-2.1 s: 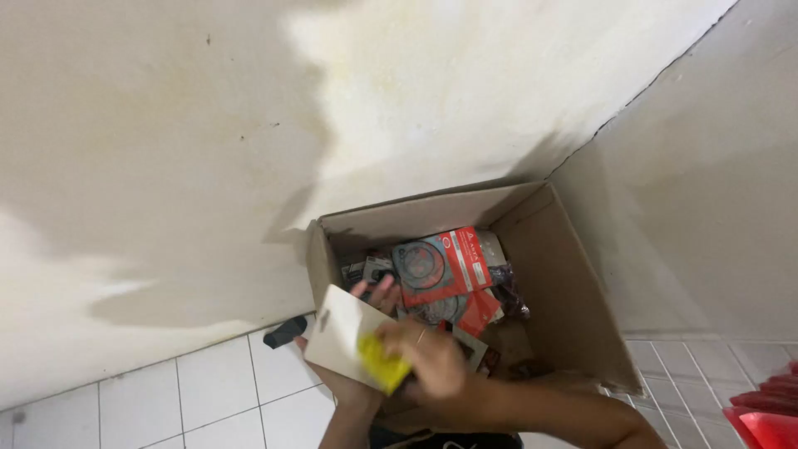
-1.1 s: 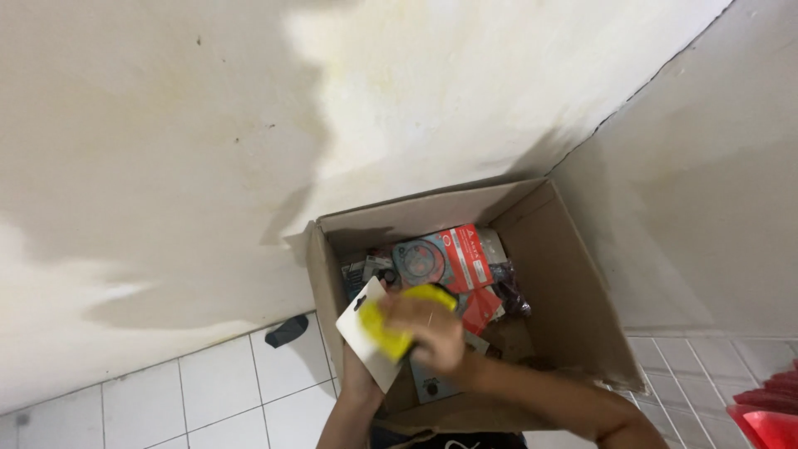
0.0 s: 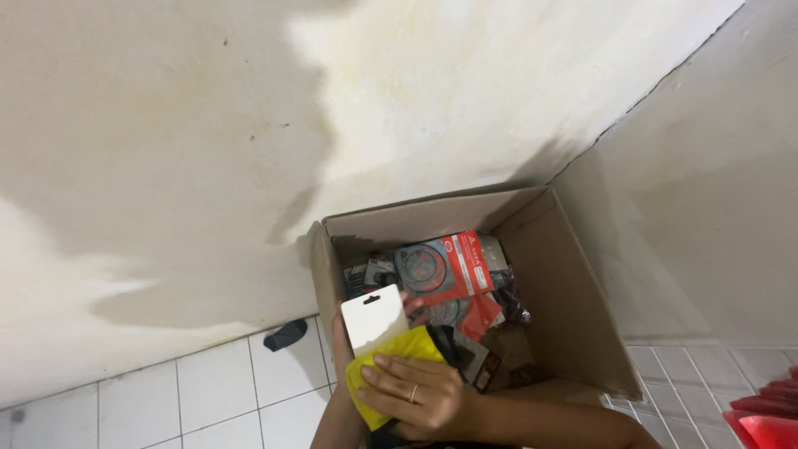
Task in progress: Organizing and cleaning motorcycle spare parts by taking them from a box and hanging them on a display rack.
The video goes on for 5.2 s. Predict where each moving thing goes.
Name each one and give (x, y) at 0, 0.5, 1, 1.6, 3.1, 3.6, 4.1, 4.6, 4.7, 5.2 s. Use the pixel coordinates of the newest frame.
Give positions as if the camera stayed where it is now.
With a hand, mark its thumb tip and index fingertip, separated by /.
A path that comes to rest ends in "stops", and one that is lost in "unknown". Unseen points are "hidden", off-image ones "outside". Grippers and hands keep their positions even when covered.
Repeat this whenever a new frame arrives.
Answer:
yellow cleaning cloth with black trim: (399, 365) (403, 391) (404, 341) (426, 354) (402, 376) (409, 326) (397, 385) (411, 347) (399, 385) (415, 350)
black and red seal pack with white slotted back: (380, 339) (396, 359) (393, 348) (375, 343) (398, 340) (386, 345) (366, 338) (385, 350) (356, 341) (387, 352)
left hand: (341, 302)/(391, 287) (373, 306)/(415, 294) (360, 300)/(403, 283) (323, 311)/(351, 273) (354, 337)/(396, 281) (346, 338)/(375, 283) (294, 338)/(344, 278) (347, 328)/(380, 288) (315, 326)/(350, 279) (342, 335)/(390, 287)
right hand: (391, 399)/(364, 387) (408, 406)/(386, 401) (404, 352)/(387, 341) (406, 369)/(410, 342) (387, 377)/(392, 355) (398, 328)/(410, 310) (382, 390)/(393, 391) (389, 362)/(402, 335) (388, 389)/(390, 378) (396, 365)/(399, 346)

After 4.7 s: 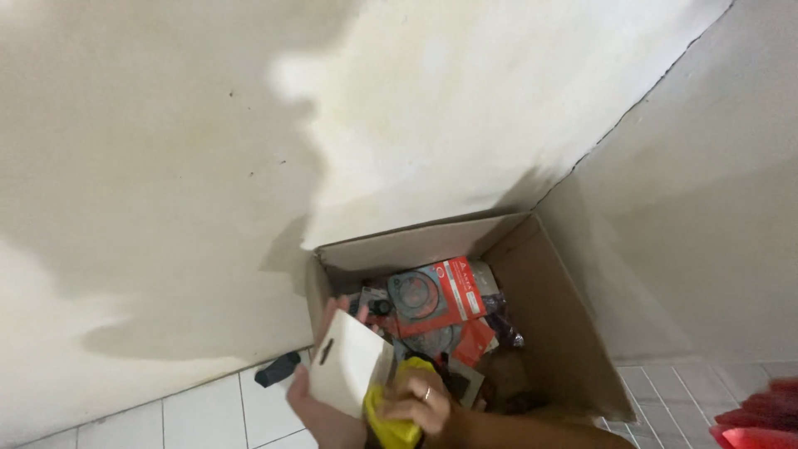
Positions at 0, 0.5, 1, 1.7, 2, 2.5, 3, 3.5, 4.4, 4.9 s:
yellow cleaning cloth with black trim: (397, 409) (411, 371) (391, 406) (460, 347) stops
black and red seal pack with white slotted back: (352, 367) (383, 376) (390, 368) (394, 351) (444, 425) outside outside outside outside outside
left hand: (311, 353)/(344, 304) (338, 362)/(385, 311) (355, 369)/(387, 330) (382, 315)/(380, 288) unknown
right hand: (385, 414)/(387, 403) (393, 390)/(395, 370) (387, 413)/(381, 397) (445, 388)/(455, 323) unknown

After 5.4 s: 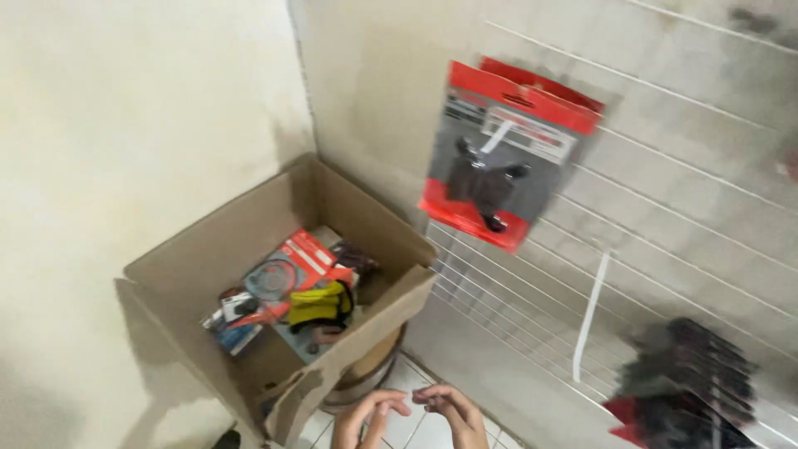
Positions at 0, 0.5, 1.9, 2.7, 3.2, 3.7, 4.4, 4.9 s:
yellow cleaning cloth with black trim: (320, 306) (266, 311) (358, 288) (307, 276) (304, 292) (287, 260) (263, 332) (232, 343)
orange and black parts pack with long white back: hidden hidden hidden (211, 266) (204, 300) (231, 314) (216, 333) (190, 320)
left hand: (384, 402)/(398, 400) (165, 327)/(192, 323) (164, 322)/(190, 319) (168, 308)/(167, 305) (172, 311)/(187, 303) (187, 307)/(209, 295) (188, 323)/(214, 304) (159, 321)/(184, 298)
right hand: (440, 401)/(428, 391) (227, 289)/(220, 282) (306, 282)/(310, 281) (241, 267)/(215, 266) (231, 285)/(191, 281) (213, 264)/(206, 222) (211, 320)/(171, 317) (181, 320)/(135, 313)

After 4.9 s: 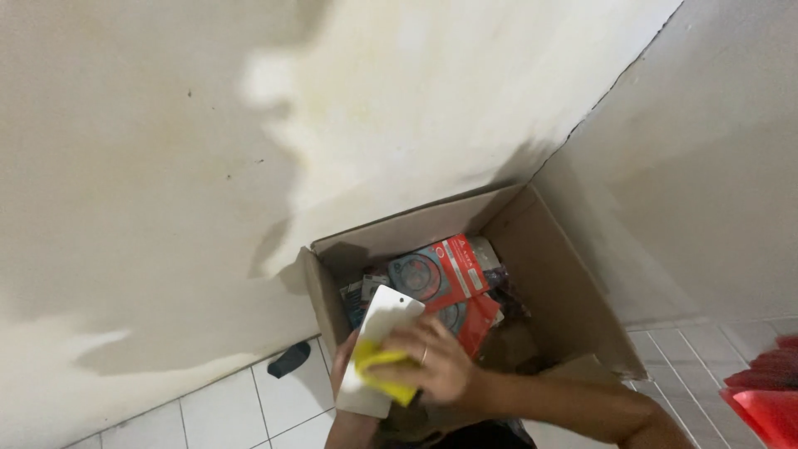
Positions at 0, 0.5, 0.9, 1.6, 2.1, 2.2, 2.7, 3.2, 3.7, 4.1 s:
yellow cleaning cloth with black trim: (385, 370) (392, 316) (388, 325) (413, 327) (461, 360) (477, 338) (457, 358) (429, 383) (399, 398) (415, 355)
orange and black parts pack with long white back: (379, 352) (383, 355) (380, 354) (384, 370) (383, 366) (385, 365) (385, 365) (377, 361) (381, 356) (381, 351)
left hand: (352, 336)/(381, 325) (364, 348)/(377, 327) (366, 343)/(379, 330) (359, 343)/(380, 331) (349, 341)/(378, 327) (367, 347)/(366, 334) (355, 336)/(379, 329) (346, 338)/(370, 328) (352, 337)/(377, 326) (348, 336)/(373, 321)
right hand: (394, 376)/(370, 362) (387, 353)/(367, 324) (385, 347)/(367, 324) (412, 350)/(395, 328) (474, 380)/(446, 354) (467, 360)/(460, 332) (477, 366)/(451, 356) (448, 393)/(407, 373) (425, 416)/(380, 382) (428, 396)/(388, 365)

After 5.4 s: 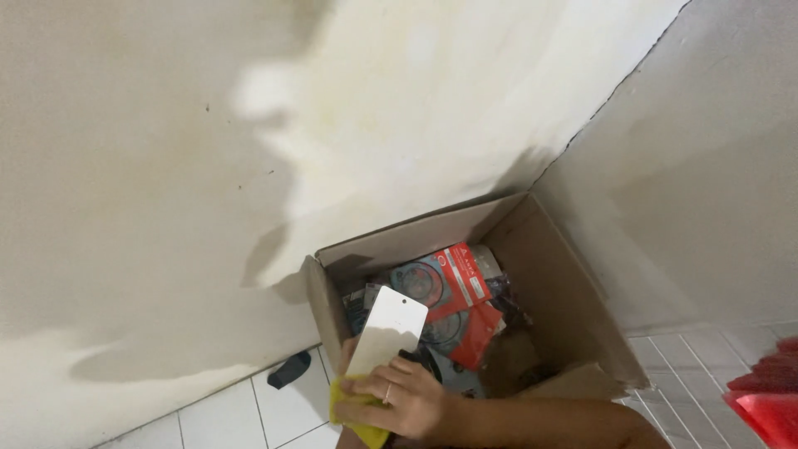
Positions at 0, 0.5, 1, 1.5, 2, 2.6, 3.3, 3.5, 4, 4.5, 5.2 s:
yellow cleaning cloth with black trim: (358, 413) (374, 337) (380, 312) (354, 405) (348, 414) (389, 300) (361, 421) (394, 324) (387, 307) (384, 308) (370, 322)
orange and black parts pack with long white back: (385, 349) (377, 349) (379, 360) (381, 348) (381, 345) (376, 361) (373, 353) (367, 359) (367, 357) (375, 362) (371, 362)
left hand: (352, 340)/(372, 324) (344, 339)/(364, 320) (354, 343)/(373, 329) (347, 342)/(369, 326) (343, 341)/(361, 320) (349, 346)/(368, 331) (338, 349)/(358, 332) (340, 348)/(361, 331) (359, 351)/(356, 338) (364, 347)/(368, 337) (350, 340)/(370, 323)
right hand: (372, 419)/(339, 410) (374, 357)/(354, 331) (385, 327)/(368, 293) (365, 387)/(343, 373) (347, 415)/(333, 404) (389, 329)/(371, 292) (368, 440)/(357, 432) (377, 362)/(373, 336) (393, 324)/(377, 288) (393, 330)/(379, 291) (373, 356)/(347, 326)

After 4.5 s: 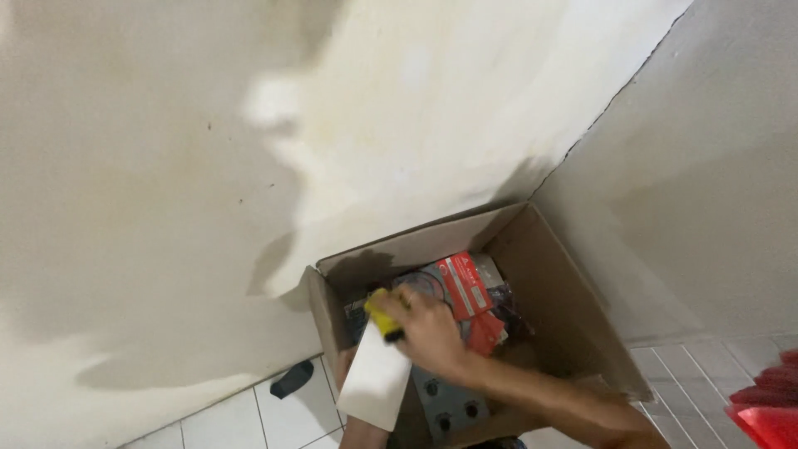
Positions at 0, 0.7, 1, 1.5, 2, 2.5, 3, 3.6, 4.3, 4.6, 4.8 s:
yellow cleaning cloth with black trim: (384, 316) (370, 329) (354, 411) (360, 406) (449, 324) (440, 404) (424, 375) (423, 377) (438, 349) (436, 372) (433, 337)
orange and black parts pack with long white back: (378, 370) (373, 370) (390, 353) (377, 350) (394, 372) (393, 362) (372, 356) (368, 353) (397, 360) (384, 355) (413, 373)
left hand: (367, 355)/(371, 345) (353, 347)/(373, 330) (350, 376)/(369, 365) (351, 348)/(367, 339) (364, 340)/(392, 322) (348, 339)/(390, 314) (316, 348)/(356, 309) (316, 343)/(358, 303) (355, 333)/(390, 305) (348, 334)/(364, 297) (376, 328)/(402, 312)
right hand: (394, 337)/(379, 298) (373, 363)/(347, 333) (357, 413)/(335, 396) (362, 402)/(359, 382) (417, 335)/(414, 304) (435, 403)/(420, 404) (407, 393)/(403, 360) (406, 391)/(402, 361) (421, 339)/(423, 316) (418, 355)/(419, 333) (422, 333)/(415, 309)

